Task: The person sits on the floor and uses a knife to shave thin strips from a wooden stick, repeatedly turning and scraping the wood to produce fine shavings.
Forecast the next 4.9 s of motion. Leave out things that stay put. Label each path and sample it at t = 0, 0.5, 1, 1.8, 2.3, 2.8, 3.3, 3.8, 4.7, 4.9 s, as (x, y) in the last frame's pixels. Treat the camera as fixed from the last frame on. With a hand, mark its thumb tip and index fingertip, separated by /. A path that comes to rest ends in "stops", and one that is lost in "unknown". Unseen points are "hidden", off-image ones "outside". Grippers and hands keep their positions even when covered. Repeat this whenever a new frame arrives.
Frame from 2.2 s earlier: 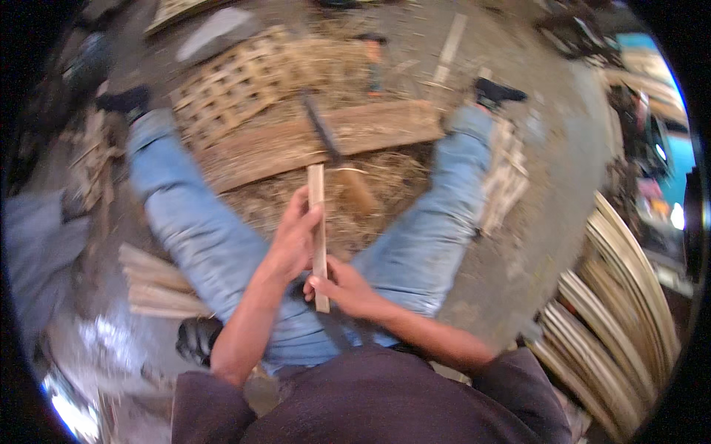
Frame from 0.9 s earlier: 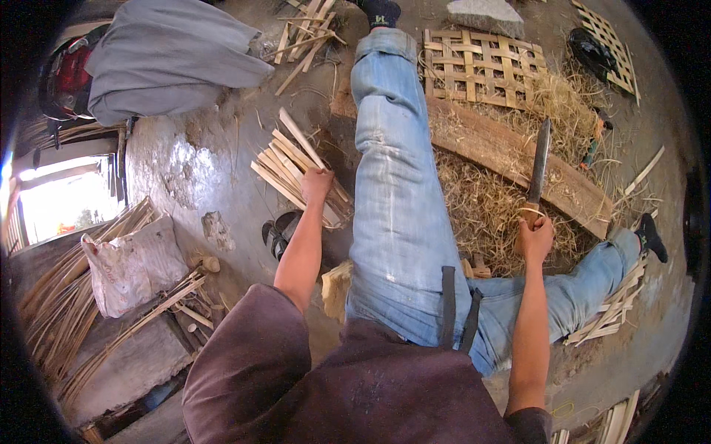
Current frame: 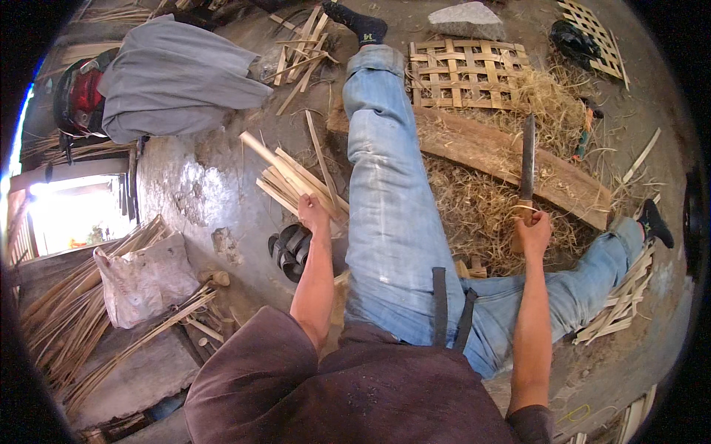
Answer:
knife with wooden handle: (527, 183) (529, 190) (526, 205) (497, 197) (464, 178) (480, 196) (468, 188) (464, 179) (489, 205) (482, 205)
pale flat bamboo strip: (278, 166) (344, 85) (447, 114) (472, 112) (472, 119) (465, 123) (446, 125) (448, 132) (444, 129) (453, 128)
left hand: (312, 194)/(309, 196) (408, 106)/(404, 95) (452, 103)/(448, 89) (407, 83)/(428, 54) (397, 83)/(415, 95) (382, 96)/(406, 106) (348, 91)/(381, 96) (345, 105)/(378, 113) (306, 129)/(357, 126) (360, 110)/(398, 122)
right hand: (518, 218)/(534, 216) (518, 224)/(529, 221) (509, 224)/(515, 219) (488, 235)/(495, 225) (456, 202)/(466, 196) (479, 222)/(490, 218) (461, 211)/(474, 209) (459, 218)/(469, 212) (482, 214)/(490, 215) (471, 213)/(484, 210)

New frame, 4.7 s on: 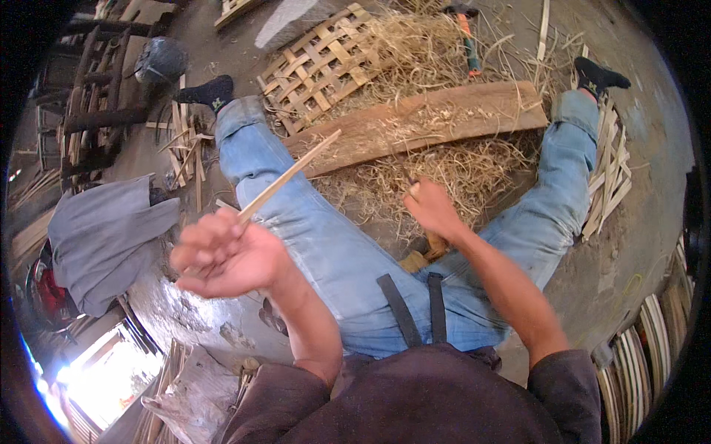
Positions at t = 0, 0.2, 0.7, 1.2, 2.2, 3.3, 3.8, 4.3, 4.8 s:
knife with wooden handle: (409, 180) (400, 188) (384, 167) (323, 204) (313, 219) (390, 171) (355, 195) (339, 203) (375, 180)
pale flat bamboo strip: (278, 185) (284, 178) (293, 177) (296, 174) (300, 175) (302, 182) (305, 177) (311, 180) (321, 173)
left hand: (173, 285)/(202, 255) (194, 240)/(233, 216) (192, 228)/(231, 222) (198, 241)/(231, 228) (199, 240)/(225, 233) (202, 253)/(224, 245) (206, 214)/(214, 214) (212, 218)/(220, 218) (221, 217)/(227, 216)
right hand: (405, 196)/(416, 188) (390, 205)/(404, 191) (392, 204)/(401, 193) (362, 245)/(366, 224) (362, 241)/(367, 222) (407, 202)/(416, 193) (361, 229)/(373, 214) (356, 251)/(368, 231) (386, 224)/(397, 211)

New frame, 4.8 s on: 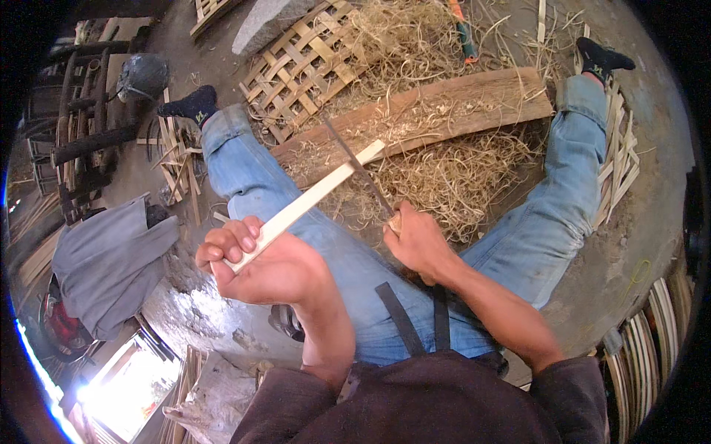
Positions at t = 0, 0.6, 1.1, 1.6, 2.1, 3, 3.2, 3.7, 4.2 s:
knife with wooden handle: (372, 186) (395, 170) (365, 191) (370, 201) (358, 202) (340, 208) (355, 198) (361, 198) (415, 213)
pale flat bamboo strip: (308, 200) (306, 200) (287, 207) (289, 199) (286, 202) (280, 207) (285, 207) (290, 202) (288, 197)
left hand: (211, 259)/(217, 257) (203, 251)/(215, 242) (187, 255)/(205, 244) (184, 261)/(205, 248) (186, 261)/(204, 248) (187, 265)/(203, 247) (189, 267)/(212, 253) (185, 268)/(209, 255) (181, 255)/(204, 243)
right hand: (386, 233)/(398, 218) (407, 206)/(418, 193) (378, 228)/(391, 214) (377, 226)/(391, 212) (378, 236)/(386, 219) (366, 241)/(374, 219) (362, 235)/(372, 213) (393, 227)/(398, 213) (446, 254)/(454, 233)

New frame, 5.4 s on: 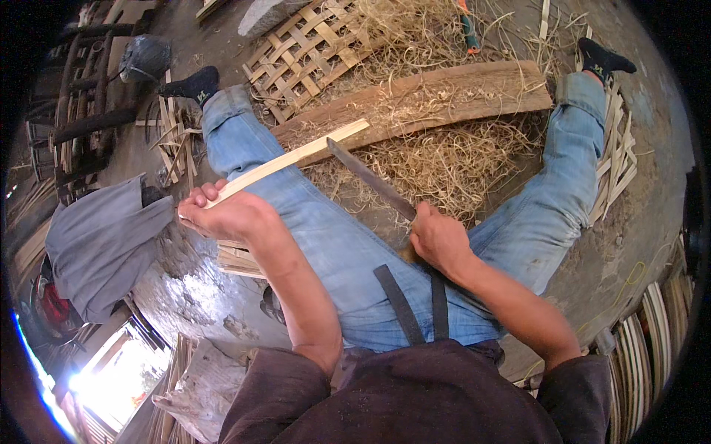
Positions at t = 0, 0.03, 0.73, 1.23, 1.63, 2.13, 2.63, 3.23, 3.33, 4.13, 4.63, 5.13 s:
knife with wooden handle: (391, 196) (390, 196) (361, 174) (354, 181) (316, 197) (358, 167) (383, 153) (359, 157) (367, 151) (377, 156) (303, 176) (372, 140)
pale flat bamboo strip: (283, 162) (283, 162) (279, 156) (279, 158) (284, 163) (300, 150) (295, 155) (284, 165) (285, 161) (282, 152) (275, 141) (280, 142)
left hand: (181, 203)/(192, 205) (181, 203)/(192, 205) (175, 204)/(195, 202) (179, 213)/(204, 206) (188, 233)/(223, 225) (182, 235)/(216, 229) (185, 233)/(217, 230) (196, 236)/(213, 230) (195, 236)/(211, 230) (183, 213)/(198, 212) (171, 195)/(181, 185) (169, 213)/(190, 196)
right hand: (415, 232)/(424, 218) (414, 232)/(423, 218) (386, 213)/(395, 196) (384, 210)/(395, 194) (359, 234)/(366, 210) (387, 196)/(394, 183) (406, 184)/(414, 171) (371, 199)/(383, 192) (376, 195)/(389, 187) (393, 185)/(403, 177) (330, 214)/(340, 192) (375, 177)/(384, 163)

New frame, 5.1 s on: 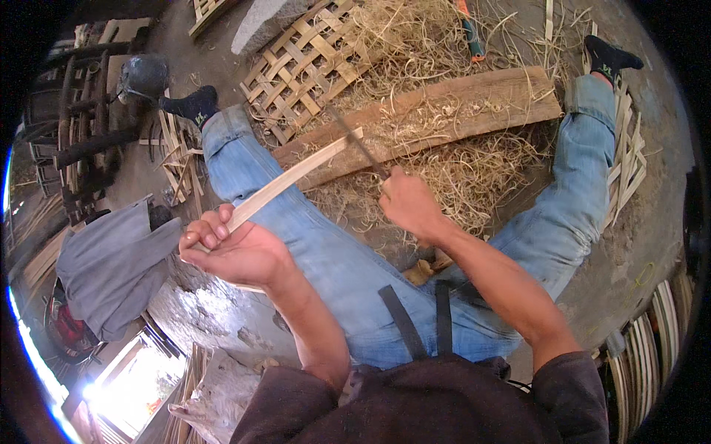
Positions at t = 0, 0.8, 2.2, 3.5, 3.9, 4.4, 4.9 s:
knife with wooden handle: (375, 164) (359, 200) (360, 190) (383, 180) (383, 178) (373, 195) (341, 223)
pale flat bamboo strip: (280, 183) (302, 188) (290, 205) (283, 215) (280, 217) (296, 208) (296, 205)
left hand: (177, 261)/(196, 244) (199, 283)/(232, 274) (197, 285)/(226, 286) (199, 292)/(223, 291) (197, 293)/(218, 296) (203, 283)/(228, 282) (203, 281)/(219, 272)
right hand: (380, 203)/(389, 188) (397, 222)/(402, 206) (387, 225)/(395, 212) (407, 221)/(413, 206) (411, 213)/(418, 196) (407, 219)/(416, 204) (370, 256)/(379, 241)

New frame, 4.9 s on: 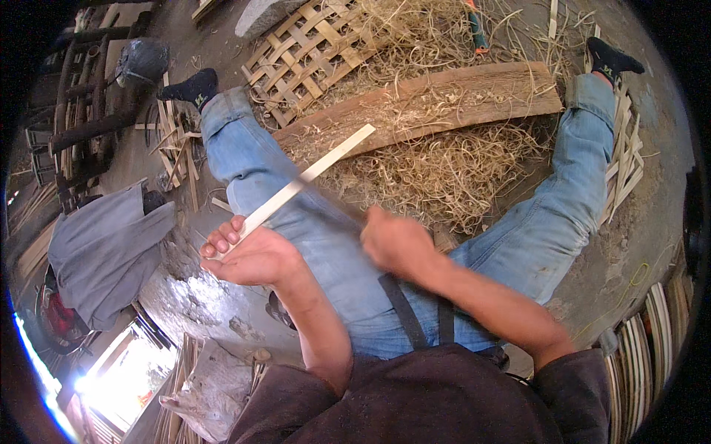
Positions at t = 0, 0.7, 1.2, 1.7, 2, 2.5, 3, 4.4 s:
knife with wooden handle: (339, 208) (379, 158) (396, 165) (420, 199) (433, 198) (424, 156) (503, 167) (473, 151)
pale flat bamboo strip: (294, 186) (302, 204) (370, 234) (376, 244) (381, 258) (393, 268) (392, 264) (403, 286)
left hand: (196, 264)/(213, 255) (229, 287)/(244, 271) (358, 246)/(371, 247) (376, 242)/(389, 254) (379, 266)/(392, 281) (393, 263)/(412, 267) (396, 269)/(409, 272) (400, 291)/(411, 300)
right hand: (369, 242)/(377, 227) (374, 191)/(384, 185) (371, 208)/(384, 190) (458, 237)/(461, 218) (471, 227)/(477, 208) (412, 215)/(426, 196) (497, 196)/(505, 179) (447, 183)/(453, 181)

